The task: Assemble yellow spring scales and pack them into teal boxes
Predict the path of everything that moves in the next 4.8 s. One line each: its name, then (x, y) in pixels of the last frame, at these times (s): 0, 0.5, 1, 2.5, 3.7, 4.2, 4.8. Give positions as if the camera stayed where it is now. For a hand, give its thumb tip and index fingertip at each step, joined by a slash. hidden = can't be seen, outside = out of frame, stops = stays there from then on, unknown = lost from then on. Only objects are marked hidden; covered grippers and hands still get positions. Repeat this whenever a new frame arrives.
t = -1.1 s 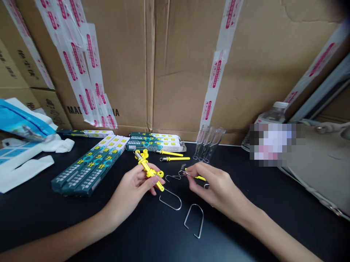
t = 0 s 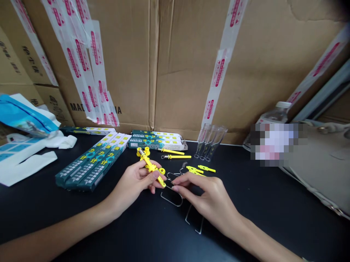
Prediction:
yellow rod with spring and cap: (153, 169) (153, 170) (154, 169) (160, 179) stops
small metal wire hook: (170, 186) (170, 187) (169, 187) (164, 200) (162, 198) (163, 198) (162, 202)
left hand: (165, 171)/(161, 169) (165, 170)/(161, 169) (166, 171)/(162, 169) (172, 180)/(167, 177) (175, 179)/(165, 183) (174, 180)/(164, 182) (175, 182)/(164, 184)
right hand: (175, 188)/(172, 188) (176, 190)/(173, 188) (175, 192)/(169, 192) (175, 198)/(174, 200) (175, 203)/(178, 213) (176, 203)/(179, 213) (174, 206)/(177, 218)

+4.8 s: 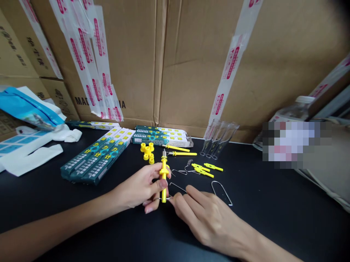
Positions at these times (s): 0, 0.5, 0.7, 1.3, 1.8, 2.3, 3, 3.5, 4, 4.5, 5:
yellow rod with spring and cap: (164, 177) (163, 176) (164, 177) (164, 171) (163, 175) (164, 174) (161, 174) (158, 167) (155, 162) stops
small metal wire hook: (166, 198) (166, 197) (165, 199) (166, 192) (166, 194) (168, 193) (166, 194) (165, 191) (166, 190) (172, 188) (175, 190)
left hand: (180, 179)/(168, 180) (177, 178)/(167, 179) (177, 180)/(169, 180) (176, 176)/(171, 175) (177, 177)/(168, 177) (177, 174)/(168, 175) (176, 172)/(165, 176) (172, 168)/(165, 166) (172, 168)/(159, 162) (172, 168)/(157, 163) (167, 163)/(161, 158)
right hand: (178, 203)/(181, 215) (176, 202)/(182, 215) (176, 201)/(181, 210) (174, 194)/(172, 197) (176, 202)/(176, 207) (175, 200)/(180, 209) (177, 195)/(178, 202) (178, 191)/(172, 181) (169, 204)/(167, 172) (172, 194)/(164, 168) (175, 189)/(171, 169)

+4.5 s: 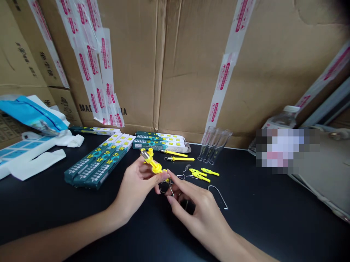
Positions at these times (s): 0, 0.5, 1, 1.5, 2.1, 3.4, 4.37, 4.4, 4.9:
yellow rod with spring and cap: (156, 167) (154, 166) (158, 169) (157, 180) (152, 198) (162, 184) (154, 184) stops
small metal wire hook: (171, 191) (173, 194) (158, 200) (154, 206) (135, 237) hidden hidden hidden hidden
flat yellow slotted plastic piece: (201, 177) (201, 177) (201, 177) (200, 176) (199, 175) (180, 180) (178, 186) stops
left hand: (171, 173)/(157, 168) (166, 168)/(161, 163) (169, 169)/(166, 163) (163, 168)/(164, 179) (169, 176)/(167, 194) (175, 182)/(172, 176) (169, 182)/(170, 177) stops
right hand: (170, 197)/(163, 173) (173, 193)/(170, 173) (177, 191)/(170, 179) (190, 175)/(185, 167) (202, 172)/(199, 170) (182, 182)/(176, 180) (180, 186)/(169, 179) (179, 186)/(168, 179) (182, 188)/(169, 177)

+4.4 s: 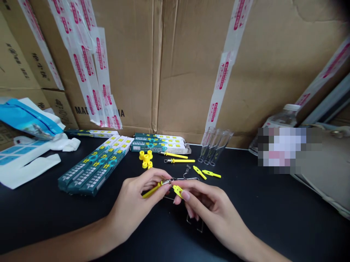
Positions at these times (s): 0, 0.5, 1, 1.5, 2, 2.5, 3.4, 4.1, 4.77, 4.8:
yellow rod with spring and cap: (153, 190) (152, 189) (153, 189) (161, 196) (150, 198) (153, 195) stops
left hand: (169, 186)/(170, 181) (168, 186)/(169, 182) (169, 188)/(168, 183) (168, 188)/(169, 189) (172, 193)/(171, 192) (173, 195)/(173, 190) (166, 193)/(169, 193) (167, 190)/(168, 186) stops
right hand: (180, 191)/(168, 184) (183, 193)/(169, 182) (183, 188)/(172, 182) (179, 187)/(176, 189) (175, 191)/(174, 203) (176, 190)/(174, 196) (172, 192)/(172, 200) (177, 189)/(172, 197) (176, 190)/(167, 193) (176, 191)/(167, 192)

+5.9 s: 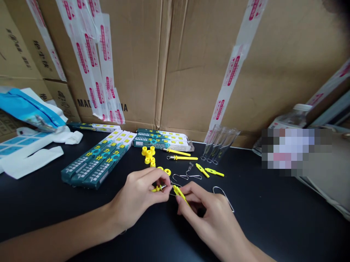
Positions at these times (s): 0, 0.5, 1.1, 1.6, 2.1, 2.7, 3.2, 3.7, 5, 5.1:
flat yellow slotted plastic piece: (179, 193) (180, 191) (181, 187) (183, 186) (183, 187) (179, 194) (181, 191) (180, 189) (178, 192) (180, 189)
right hand: (177, 195)/(177, 204) (177, 193)/(175, 198) (177, 187)/(168, 191) (179, 186)/(170, 189) (177, 190)/(178, 193) (176, 197)/(185, 209) (175, 190)/(169, 186) (177, 192)/(170, 181) (175, 195)/(176, 203) (177, 192)/(174, 194)

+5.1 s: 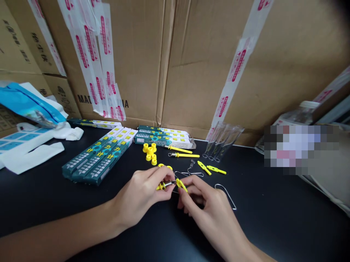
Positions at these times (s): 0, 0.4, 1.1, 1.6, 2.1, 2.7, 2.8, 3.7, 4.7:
flat yellow slotted plastic piece: (182, 186) (191, 185) (192, 181) (191, 185) (191, 186) (183, 183) (182, 185) stops
left hand: (170, 186)/(173, 186) (171, 188)/(175, 184) (174, 187)/(179, 183) (173, 185)/(176, 184) (171, 187)/(174, 188) (168, 184)/(170, 186) (167, 184)/(169, 187) (172, 183)/(174, 182) (172, 182)/(174, 178)
right hand: (178, 189)/(175, 191) (179, 183)/(172, 185) (182, 179)/(174, 185) (180, 183)/(171, 184) (178, 183)/(170, 184) (183, 188)/(175, 176) (181, 188)/(178, 186) (180, 185)/(171, 182) (179, 185)/(171, 178)

